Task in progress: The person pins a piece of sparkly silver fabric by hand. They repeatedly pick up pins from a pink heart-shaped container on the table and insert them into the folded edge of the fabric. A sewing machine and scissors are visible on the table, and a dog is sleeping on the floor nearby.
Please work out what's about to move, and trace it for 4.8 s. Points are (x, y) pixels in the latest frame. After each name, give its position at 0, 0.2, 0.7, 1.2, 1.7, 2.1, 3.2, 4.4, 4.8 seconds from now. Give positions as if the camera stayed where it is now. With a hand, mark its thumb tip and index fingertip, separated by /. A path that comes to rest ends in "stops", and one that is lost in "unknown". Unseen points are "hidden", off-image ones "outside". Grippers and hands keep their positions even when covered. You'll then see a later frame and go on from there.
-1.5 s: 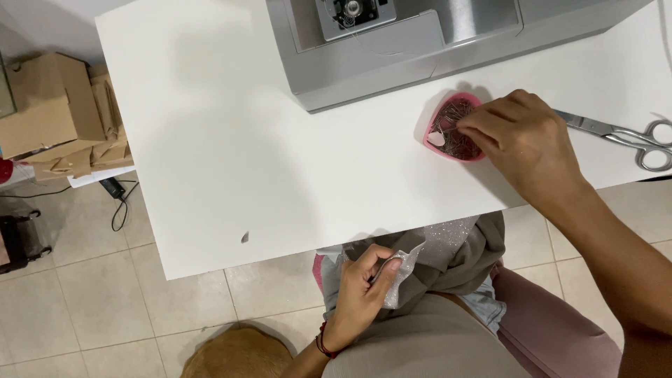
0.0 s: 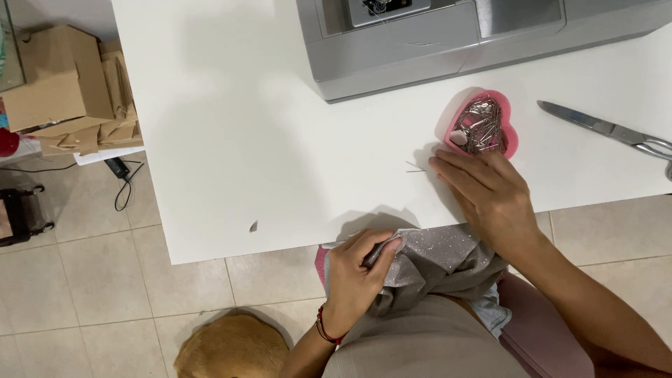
sparkly silver fabric: (430, 262) (427, 264) (405, 267) (407, 270) (421, 268) (455, 256) (459, 257) (426, 266) (422, 255)
metal sewing pin: (415, 171) (413, 169) hidden hidden hidden (369, 270) (367, 258) hidden hidden
left hand: (398, 242)/(398, 240) (399, 241)/(397, 240) (375, 234)/(375, 230) (374, 241)/(371, 243) (372, 252)/(370, 245) (369, 247)/(366, 242) (372, 250)/(368, 244) (367, 273)/(347, 275) (401, 303)/(388, 295)
right hand: (444, 171)/(434, 161) (437, 189)/(429, 168) (414, 231)/(401, 224) (417, 233)/(412, 235) (454, 215)/(456, 215) (381, 270)/(397, 262) (373, 263)/(393, 257) (393, 281)/(393, 262) (402, 298)/(404, 290)

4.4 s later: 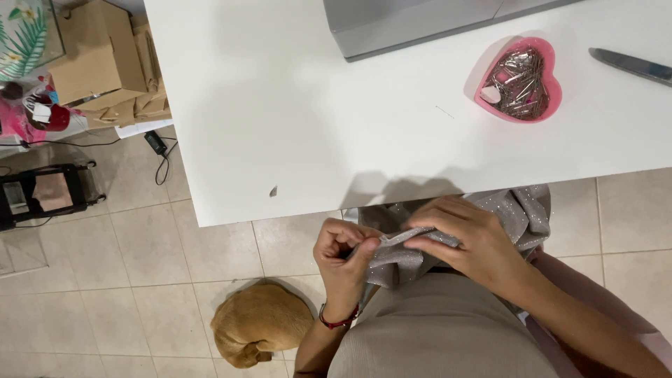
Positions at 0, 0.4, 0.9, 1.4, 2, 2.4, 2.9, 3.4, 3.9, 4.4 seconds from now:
sparkly silver fabric: (441, 233) (437, 222) (445, 249) (446, 234) (445, 232) (445, 231) (442, 231) (444, 232) (451, 239) (441, 241)
metal sewing pin: (443, 111) (443, 111) (443, 111) (443, 111) (443, 111) (443, 111) (443, 111) (443, 111) (443, 111) (433, 160)
left hand: (379, 238)/(358, 240) (413, 269)/(400, 260) (426, 285)/(413, 277) (443, 263)/(437, 248) (444, 260)/(443, 243) (441, 258)/(441, 243) (440, 258)/(439, 240) (443, 255)/(443, 248) (437, 217)/(430, 239) (421, 228)/(425, 233)
right hand: (406, 248)/(406, 229) (414, 264)/(416, 256) (475, 269)/(467, 256) (479, 245)/(470, 239) (472, 238)/(467, 232) (470, 240)/(468, 231) (473, 246)/(471, 241) (466, 245)/(471, 242) (444, 182)/(441, 172) (438, 165)/(427, 148)

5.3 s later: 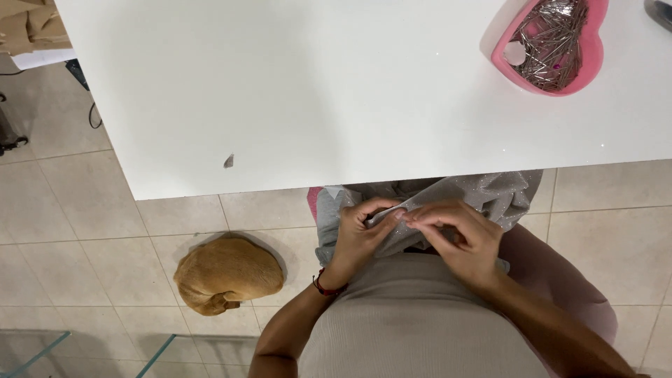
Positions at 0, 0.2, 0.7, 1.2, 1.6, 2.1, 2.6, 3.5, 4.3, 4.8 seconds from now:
sparkly silver fabric: (446, 205) (443, 205) (446, 204) (447, 200) (446, 201) (430, 207) stops
left hand: (407, 211)/(407, 207) (404, 210)/(405, 206) (410, 212)/(411, 208) (407, 216)/(412, 211) (402, 213)/(402, 203) (404, 221)/(398, 208) (452, 254)/(427, 217) (418, 241)/(432, 225) (421, 245)/(431, 237) (440, 230)/(441, 229)
right hand: (410, 222)/(414, 219) (418, 219)/(419, 219) (419, 231)/(441, 225) (412, 228)/(435, 223) (411, 228)/(435, 224) (423, 232)/(434, 227) (437, 227)/(437, 221) (444, 231)/(440, 227) (443, 232)/(442, 227) (451, 227)/(447, 220)

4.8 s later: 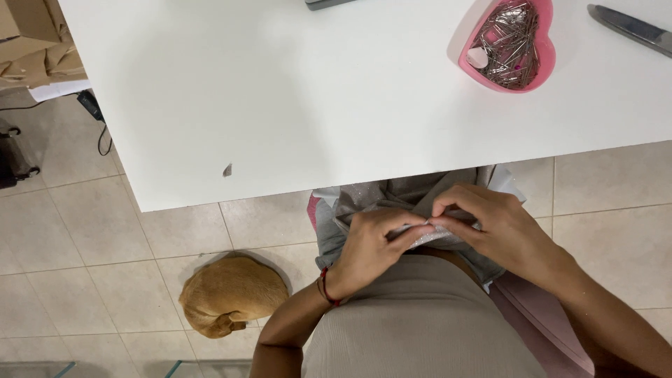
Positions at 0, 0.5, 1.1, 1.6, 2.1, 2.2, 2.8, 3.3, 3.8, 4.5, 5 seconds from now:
sparkly silver fabric: (418, 205) (445, 209) (444, 209) (442, 208) (439, 206) (441, 203) (444, 200) (441, 201) (441, 201) (427, 213) (427, 247)
metal sewing pin: hidden hidden (509, 45) (464, 150) (431, 229) (435, 229) (440, 226) hidden hidden hidden hidden
left hand: (429, 226)/(431, 225) (436, 225)/(436, 221) (434, 222)/(432, 221) (433, 223)/(431, 219) (425, 215)/(432, 211) (424, 215)/(431, 211) (432, 224)/(443, 219) (422, 210)/(426, 196) (421, 217)/(411, 211) (438, 254)/(426, 210) (342, 332)/(347, 325)
right hand: (440, 223)/(436, 216) (504, 48)/(509, 36) (540, 44)/(529, 45) (526, 61)/(525, 46) (434, 240)/(435, 227) (434, 241)/(445, 229) (432, 229)/(455, 225) (428, 233)/(454, 230) (430, 234)/(457, 232) (450, 213)/(443, 209) (527, 217)/(485, 180)

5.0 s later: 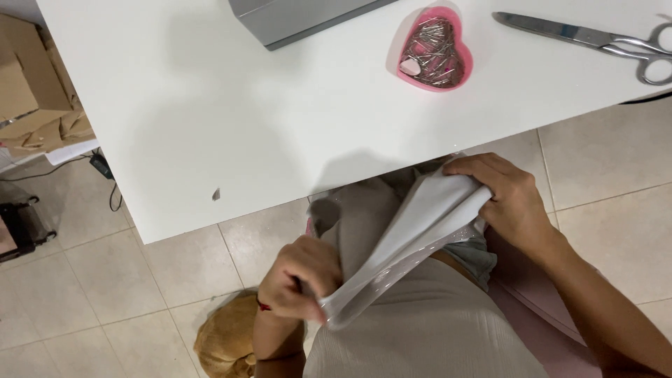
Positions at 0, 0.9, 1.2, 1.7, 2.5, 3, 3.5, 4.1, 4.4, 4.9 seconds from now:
sparkly silver fabric: (399, 236) (403, 227) (405, 216) (382, 210) (379, 212) (374, 216) (375, 211) (372, 208) (369, 207) (376, 209)
left hand: (322, 318)/(329, 315) (334, 255)/(326, 261) (362, 232)/(357, 235) (363, 235)/(368, 231) (367, 239)/(378, 240) (365, 237)/(374, 234) (379, 227)/(383, 221) (378, 231)/(383, 230) (377, 228)/(387, 226) (372, 222)/(382, 217)
right hand: (494, 200)/(447, 171) (504, 239)/(512, 233) (481, 228)/(478, 199) (386, 225)/(382, 214) (368, 229)/(355, 217) (392, 229)/(388, 223) (390, 224)/(384, 216) (393, 225)/(388, 224) (384, 230)/(372, 215) (391, 215)/(389, 213)

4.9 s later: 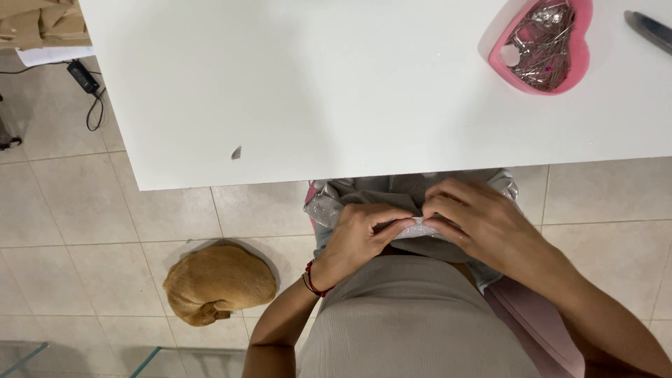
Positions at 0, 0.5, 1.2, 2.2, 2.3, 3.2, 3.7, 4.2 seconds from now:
sparkly silver fabric: (412, 210) (445, 211) (446, 212) (443, 205) (443, 201) (442, 202) (423, 210) (415, 204)
metal sewing pin: hidden hidden (541, 50) (419, 220) (419, 219) hidden hidden hidden
left hand: (404, 222)/(416, 220) (413, 224)/(414, 217) (414, 221)/(413, 216) (412, 211)/(423, 206) (414, 214)/(424, 211) (404, 208)/(400, 197) (411, 220)/(399, 219) (421, 252)/(413, 221)
right hand: (428, 221)/(427, 218) (534, 47)/(536, 35) (570, 44)/(566, 54) (421, 229)/(428, 228) (417, 229)/(425, 226) (409, 221)/(408, 226) (436, 219)/(441, 208) (429, 237)/(434, 232)

